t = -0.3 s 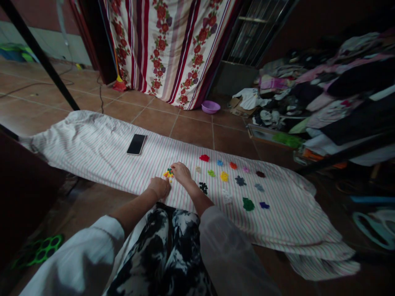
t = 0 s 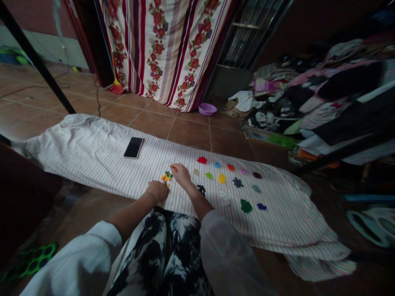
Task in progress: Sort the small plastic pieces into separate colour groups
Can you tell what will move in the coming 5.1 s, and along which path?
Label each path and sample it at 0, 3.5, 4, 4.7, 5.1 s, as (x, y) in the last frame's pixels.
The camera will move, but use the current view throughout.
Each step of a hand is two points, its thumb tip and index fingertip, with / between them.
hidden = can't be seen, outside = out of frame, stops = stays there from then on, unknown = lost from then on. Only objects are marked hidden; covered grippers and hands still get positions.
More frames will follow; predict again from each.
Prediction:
left hand: (164, 191)/(165, 183) (165, 192)/(165, 184) (163, 191)/(164, 185) (170, 187)/(163, 174) (175, 182)/(175, 171)
right hand: (173, 169)/(169, 168) (183, 175)/(179, 174) (171, 182)/(170, 180) (180, 178)/(179, 177) (180, 179)/(179, 178)

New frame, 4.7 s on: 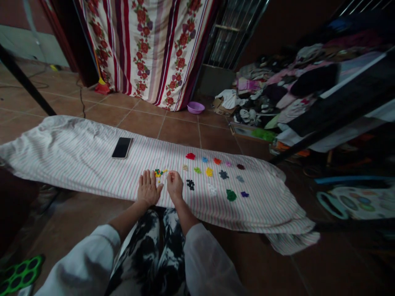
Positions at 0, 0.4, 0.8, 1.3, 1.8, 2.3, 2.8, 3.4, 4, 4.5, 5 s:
left hand: (161, 184)/(153, 171) (165, 178)/(165, 167) (165, 175)/(167, 174) (161, 181)/(165, 175) (161, 181)/(165, 171) (161, 181)/(165, 171) (161, 181)/(165, 170) (154, 176)/(156, 169) (153, 178)/(156, 172) stops

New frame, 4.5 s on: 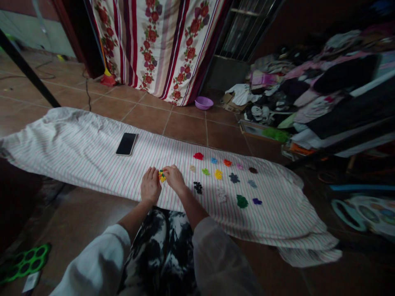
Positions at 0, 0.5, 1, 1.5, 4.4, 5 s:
right hand: (165, 172)/(161, 171) (166, 172)/(163, 172) (165, 173)/(164, 171) (172, 170)/(172, 169) unknown

